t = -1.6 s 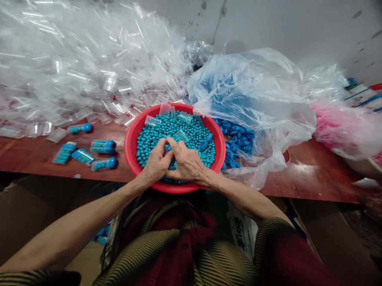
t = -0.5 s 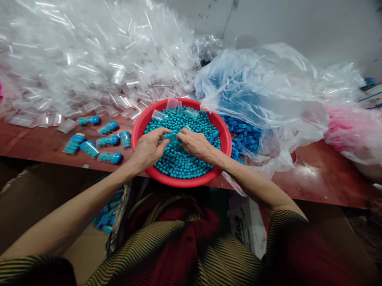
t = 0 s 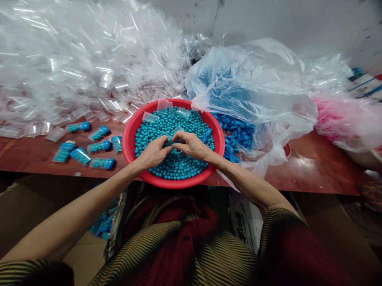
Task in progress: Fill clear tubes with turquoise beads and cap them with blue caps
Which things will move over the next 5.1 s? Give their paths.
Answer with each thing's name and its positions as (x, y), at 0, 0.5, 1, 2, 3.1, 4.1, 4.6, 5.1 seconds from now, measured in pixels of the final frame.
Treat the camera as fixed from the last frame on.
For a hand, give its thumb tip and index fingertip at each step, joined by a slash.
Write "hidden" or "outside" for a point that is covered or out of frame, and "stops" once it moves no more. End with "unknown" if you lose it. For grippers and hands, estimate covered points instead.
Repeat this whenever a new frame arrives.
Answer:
clear tube of turquoise beads: (169, 144) (173, 153) (171, 154) (170, 148) (170, 145) (171, 149) (168, 146) (169, 146)
blue cap: (207, 137) (204, 140) (194, 142) (173, 143) (174, 142) (174, 145) (171, 142) (172, 142)
left hand: (173, 148)/(171, 148) (181, 152)/(177, 151) (181, 151)/(177, 150) (179, 151)/(178, 143) (178, 150)/(177, 136) (179, 152)/(180, 139) (178, 148)/(176, 136) (178, 147)/(176, 138)
right hand: (174, 146)/(173, 145) (205, 137)/(204, 140) (198, 143)/(197, 141) (180, 148)/(172, 141) (181, 146)/(178, 149) (184, 147)/(182, 149) (180, 143)/(178, 147) (179, 144)/(179, 146)

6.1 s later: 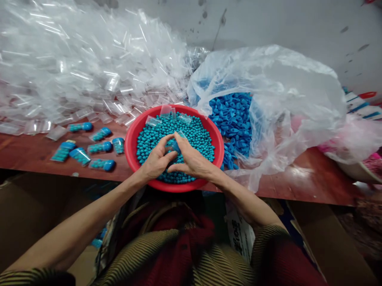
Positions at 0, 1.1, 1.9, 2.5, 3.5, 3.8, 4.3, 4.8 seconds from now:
clear tube of turquoise beads: (172, 148) (171, 146) (164, 145) (93, 125) stops
blue cap: (174, 144) (172, 142) (164, 140) (95, 121) stops
clear tube of turquoise beads: hidden hidden hidden (168, 144) (179, 158) (173, 154) (175, 156) (175, 148)
left hand: (180, 152)/(178, 136) (176, 146)/(175, 135) (171, 142)/(167, 138) (158, 143)/(161, 136) (184, 159)/(179, 161) (182, 152)/(177, 152) (181, 152)/(179, 150) (180, 152)/(181, 144)
right hand: (166, 167)/(169, 133) (167, 163)/(172, 133) (162, 161)/(162, 134) (176, 147)/(177, 144) (185, 165)/(189, 165) (209, 136)/(207, 137) (226, 137)/(226, 139) (226, 128)/(225, 125)

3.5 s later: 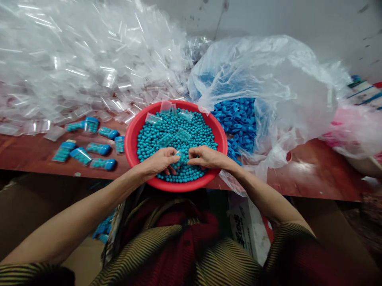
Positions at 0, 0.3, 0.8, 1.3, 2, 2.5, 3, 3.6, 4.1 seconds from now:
clear tube of turquoise beads: (181, 157) (175, 153) (176, 155) (176, 147) (172, 148) (176, 153) (176, 149) (173, 150) (178, 152)
blue cap: hidden hidden hidden (235, 120) (196, 147) (197, 143) (181, 143) (176, 147) (182, 150)
left hand: (186, 158)/(181, 160) (183, 151)/(179, 151) (183, 151)/(181, 148) (181, 151)/(183, 142) (179, 145)/(177, 140) (183, 151)/(180, 147) (183, 151)/(180, 143) (180, 151)/(180, 142) (185, 158)/(186, 146)
right hand: (187, 164)/(191, 164) (212, 134)/(209, 134) (229, 133)/(229, 135) (229, 124)/(228, 121) (203, 140)/(200, 138) (197, 146)/(195, 142) (187, 149)/(181, 142) (182, 152)/(177, 152) (187, 151)/(184, 139)

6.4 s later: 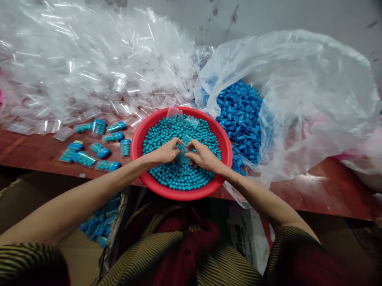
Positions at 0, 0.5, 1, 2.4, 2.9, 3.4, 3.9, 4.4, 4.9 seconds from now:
clear plastic tube: (192, 121) (192, 121) (192, 121) (183, 143) (182, 152) (181, 160) (184, 164) (186, 160) (180, 158)
left hand: (181, 152)/(184, 146) (186, 163)/(185, 153) (185, 163)/(184, 151) (192, 156)/(184, 129) (178, 165)/(182, 151) (179, 165)/(182, 153) (177, 166)/(183, 155) (185, 170)/(188, 146) (180, 172)/(177, 142)
right hand: (186, 154)/(186, 149) (188, 148)/(181, 144) (188, 151)/(188, 148) (188, 147)/(189, 143) (189, 154)/(183, 155) (185, 120)/(180, 116) (183, 125)/(180, 124) (195, 151)/(184, 141) (191, 128)/(188, 130)

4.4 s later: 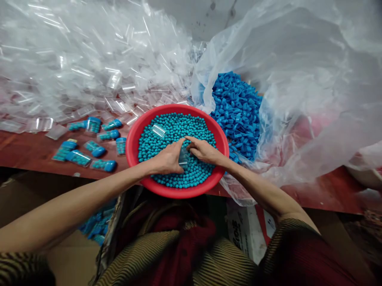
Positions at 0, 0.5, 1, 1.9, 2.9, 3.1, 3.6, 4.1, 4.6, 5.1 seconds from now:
clear plastic tube: (183, 158) (177, 156) (176, 154) (172, 152) (177, 149) (176, 148) (172, 147) stops
handful of blue caps: hidden hidden hidden hidden hidden hidden hidden hidden (239, 130) (196, 141)
left hand: (181, 168)/(184, 144) (176, 170)/(174, 140) (179, 166)/(177, 142) (175, 163)/(170, 141) (187, 160)/(178, 131) (183, 155)/(180, 136) (177, 153)/(175, 138) (174, 155)/(169, 147) (175, 153)/(177, 147) (175, 154)/(175, 149)
right hand: (191, 149)/(181, 138) (187, 125)/(185, 128) (188, 126)/(184, 126) (188, 123)/(185, 127) (187, 122)/(180, 130) (173, 133)/(170, 137) (179, 136)/(174, 134) (217, 122)/(221, 116) (230, 122)/(230, 119) (199, 139)/(195, 133)

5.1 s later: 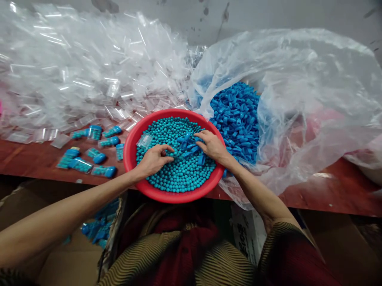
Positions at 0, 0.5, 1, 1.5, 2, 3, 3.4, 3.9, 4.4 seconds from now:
blue cap: (202, 159) (195, 158) (187, 158) (178, 157) (176, 155) (177, 154) (176, 155) (175, 156) (171, 154)
left hand: (173, 158)/(173, 154) (171, 157)/(172, 153) (171, 159)/(170, 156) (175, 162)/(173, 158) (176, 161)/(176, 149) (178, 162)/(179, 151) (177, 162)/(179, 149) (177, 163)/(179, 148) (174, 160)/(175, 151)
right hand: (196, 143)/(192, 136) (194, 148)/(191, 151) (193, 158)/(197, 152) (183, 159)/(178, 155) (180, 156)/(179, 158) (183, 157)/(180, 154) (181, 159)/(178, 158) (181, 160)/(178, 159) (177, 163)/(172, 158)

